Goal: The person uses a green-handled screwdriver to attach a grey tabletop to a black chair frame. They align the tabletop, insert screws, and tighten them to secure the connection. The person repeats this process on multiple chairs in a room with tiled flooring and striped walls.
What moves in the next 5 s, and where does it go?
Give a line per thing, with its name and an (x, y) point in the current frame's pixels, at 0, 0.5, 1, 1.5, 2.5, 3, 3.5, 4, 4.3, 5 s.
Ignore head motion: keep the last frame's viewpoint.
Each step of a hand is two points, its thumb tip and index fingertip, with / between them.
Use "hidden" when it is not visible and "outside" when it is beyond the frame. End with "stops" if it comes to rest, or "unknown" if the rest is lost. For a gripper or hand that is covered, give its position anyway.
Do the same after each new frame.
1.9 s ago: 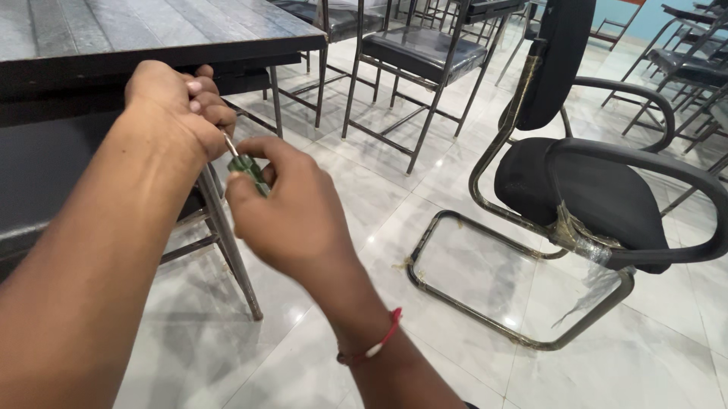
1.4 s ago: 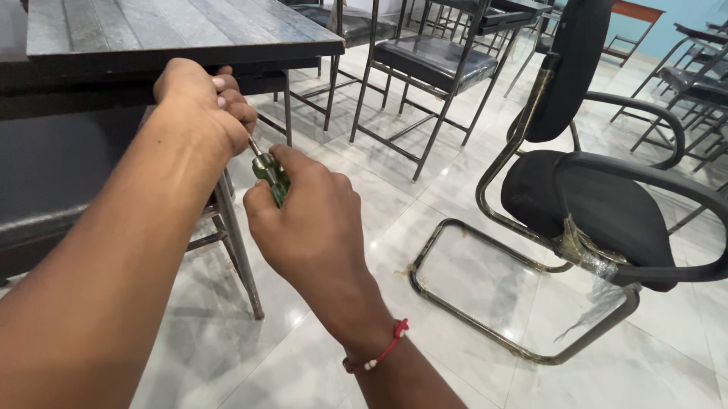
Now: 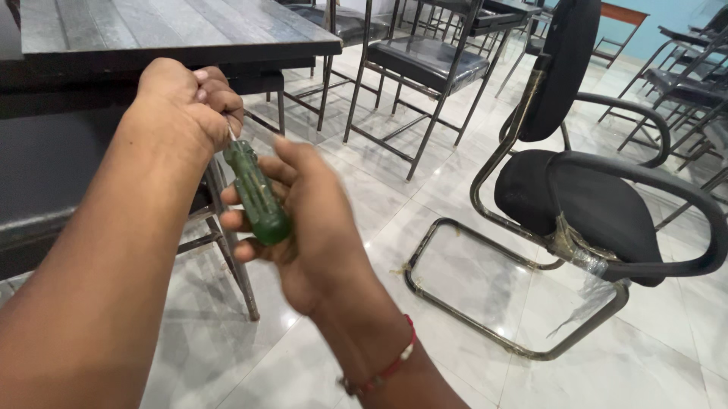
green-handled screwdriver: (241, 159) (250, 161) (255, 165) (253, 163) (290, 148) (278, 145) (301, 171) (306, 192) (299, 199) (296, 146)
left hand: (198, 81)/(198, 76) (202, 83)/(204, 76) (203, 85)/(207, 79) (205, 83)/(206, 76) (192, 63)/(159, 30) (141, 44)/(107, 6) (165, 23)/outside (107, 1)/outside (92, 12)/outside (158, 48)/(145, 19)
right hand: (242, 172)/(241, 194) (230, 172)/(259, 205) (257, 174)/(258, 190) (268, 167)/(226, 181) (294, 166)/(296, 174) (281, 165)/(291, 169) (296, 192)/(305, 177) (306, 213)/(311, 186) (307, 219)/(292, 205) (319, 151)/(278, 160)

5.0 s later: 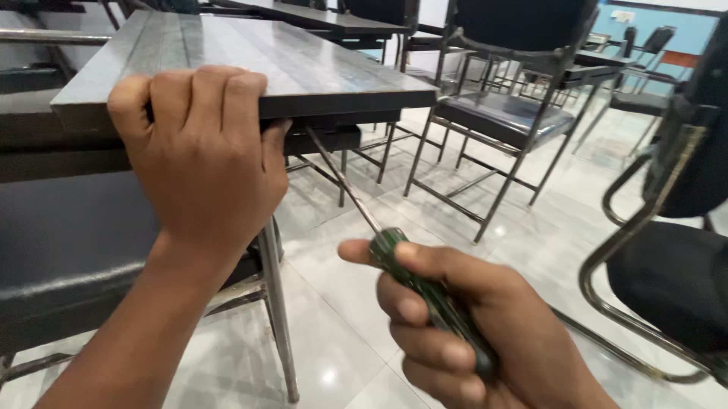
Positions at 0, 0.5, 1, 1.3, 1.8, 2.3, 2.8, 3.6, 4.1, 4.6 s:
green-handled screwdriver: (386, 243) (357, 234) (342, 245) (343, 228) (334, 253) (343, 254) (346, 242) (339, 219) (360, 239) (320, 243)
left hand: (256, 133)/(248, 109) (247, 176)/(255, 162) (315, 159)/(312, 182) (299, 156)/(302, 168) (306, 159)/(310, 172) (298, 159)/(310, 170) (294, 157)/(312, 169) (221, 122)/(196, 111) (234, 142)/(210, 110) (244, 148)/(211, 124)
right hand: (414, 253)/(363, 255) (354, 249)/(336, 261) (355, 288)/(350, 254) (372, 236)/(357, 250) (334, 299)/(343, 246) (339, 301)/(339, 266) (363, 266)/(337, 248) (366, 281)/(351, 220) (378, 266)/(356, 226) (318, 272)/(332, 218)

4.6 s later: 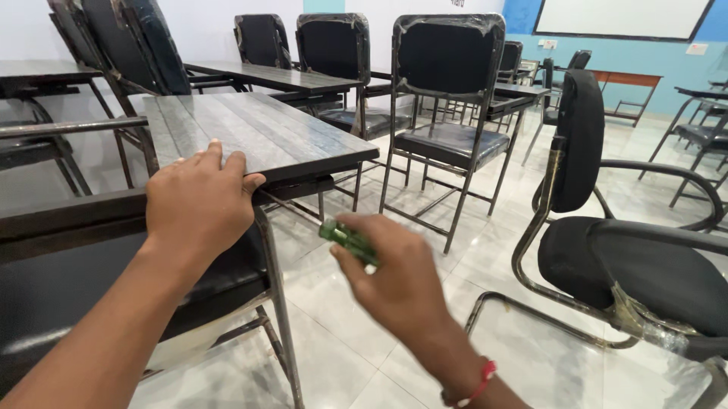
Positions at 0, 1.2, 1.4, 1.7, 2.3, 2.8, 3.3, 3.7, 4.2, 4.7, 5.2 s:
green-handled screwdriver: (331, 231) (377, 215) (376, 214) (335, 219) (337, 220) (324, 219) (330, 219) (334, 227) (331, 218) (319, 221) (327, 222)
left hand: (262, 178)/(235, 164) (254, 174)/(230, 168) (253, 172)/(230, 159) (313, 182)/(302, 214) (289, 177)/(309, 191) (285, 196)/(303, 184) (287, 184)/(305, 180) (285, 192)/(300, 180) (284, 191)/(297, 180) (276, 191)/(292, 181) (274, 192)/(288, 183)
right hand: (332, 249)/(337, 214) (390, 218)/(385, 215) (390, 215)/(384, 215) (341, 235)/(344, 217) (370, 216)/(356, 211) (345, 218)/(358, 186) (341, 244)/(341, 230) (345, 240)/(362, 217) (351, 245)/(364, 224) (356, 258)/(347, 230) (361, 256)/(368, 228)

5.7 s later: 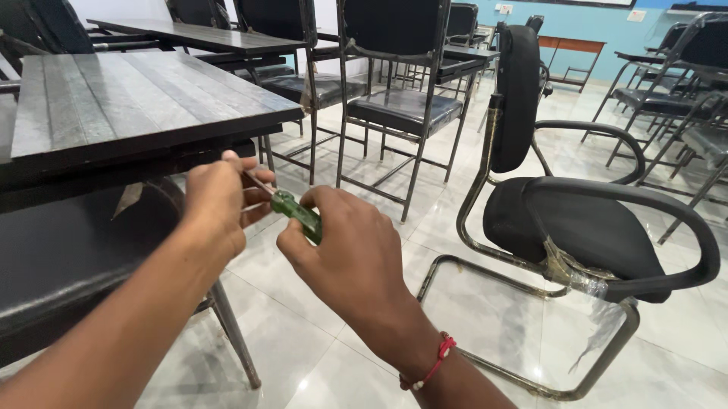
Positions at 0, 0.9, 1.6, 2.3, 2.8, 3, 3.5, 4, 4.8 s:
green-handled screwdriver: (281, 201) (292, 226) (282, 198) (263, 237) (286, 228) (286, 228) (272, 224) (271, 229) (283, 236)
left hand: (233, 157)/(254, 164) (264, 168)/(282, 180) (238, 144)/(248, 154) (234, 159)/(246, 156) (225, 166)/(240, 157) (218, 163)/(240, 161) (234, 160)/(244, 153) (245, 160)/(260, 162) (250, 172)/(257, 168)
right hand: (290, 223)/(306, 208) (301, 241)/(306, 248) (301, 193)/(253, 203) (237, 234)/(244, 245) (279, 215)/(262, 243) (259, 235)/(279, 252) (273, 220)/(262, 236) (283, 208)/(261, 228) (263, 236)/(271, 220)

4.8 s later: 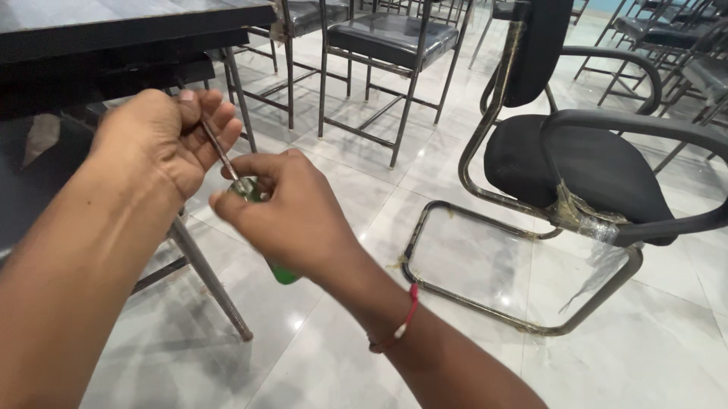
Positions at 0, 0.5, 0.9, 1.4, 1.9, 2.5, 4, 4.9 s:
green-handled screwdriver: (243, 187) (235, 160) (210, 164) (237, 179) (223, 169) (229, 176) (207, 189) (203, 187)
left hand: (190, 103)/(198, 98) (170, 94)/(187, 90) (166, 90)/(181, 93) (192, 97)/(202, 111) (178, 104)/(193, 104) (174, 118)/(188, 103) (145, 104)/(176, 106) (134, 100)/(167, 106)
right hand: (213, 188)/(224, 167) (240, 190)/(247, 123) (221, 147)/(213, 164) (218, 191)/(233, 174) (223, 176)/(224, 184) (221, 191)/(220, 195) (205, 198)/(208, 183) (200, 186)/(197, 188)

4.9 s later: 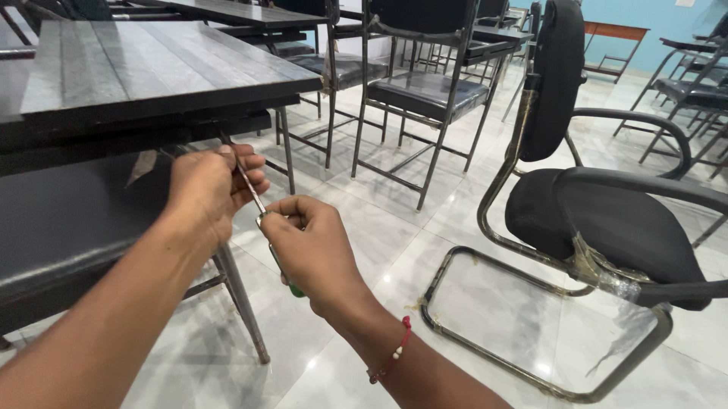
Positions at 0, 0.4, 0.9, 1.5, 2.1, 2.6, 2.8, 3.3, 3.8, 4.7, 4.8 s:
green-handled screwdriver: (266, 218) (269, 204) (285, 211) (281, 208) (257, 207) (268, 214) (279, 226) (278, 215) (267, 210) (254, 190) (250, 188)
left hand: (227, 146)/(250, 152) (236, 135)/(241, 136) (241, 145)/(247, 138) (237, 144)/(250, 129) (237, 139)/(247, 127) (237, 140)/(244, 130) (239, 144)/(251, 134) (237, 164)/(234, 180) (251, 185)/(262, 180) (258, 169)/(241, 164) (262, 168)/(243, 162)
right hand: (267, 218)/(263, 219) (269, 191)/(257, 205) (289, 227)/(289, 222) (290, 212)/(278, 215) (295, 200)/(271, 217) (268, 217)/(245, 244) (262, 241)/(285, 250) (267, 228)/(287, 231) (282, 211)/(259, 233) (248, 223)/(271, 197) (224, 236)/(265, 197)

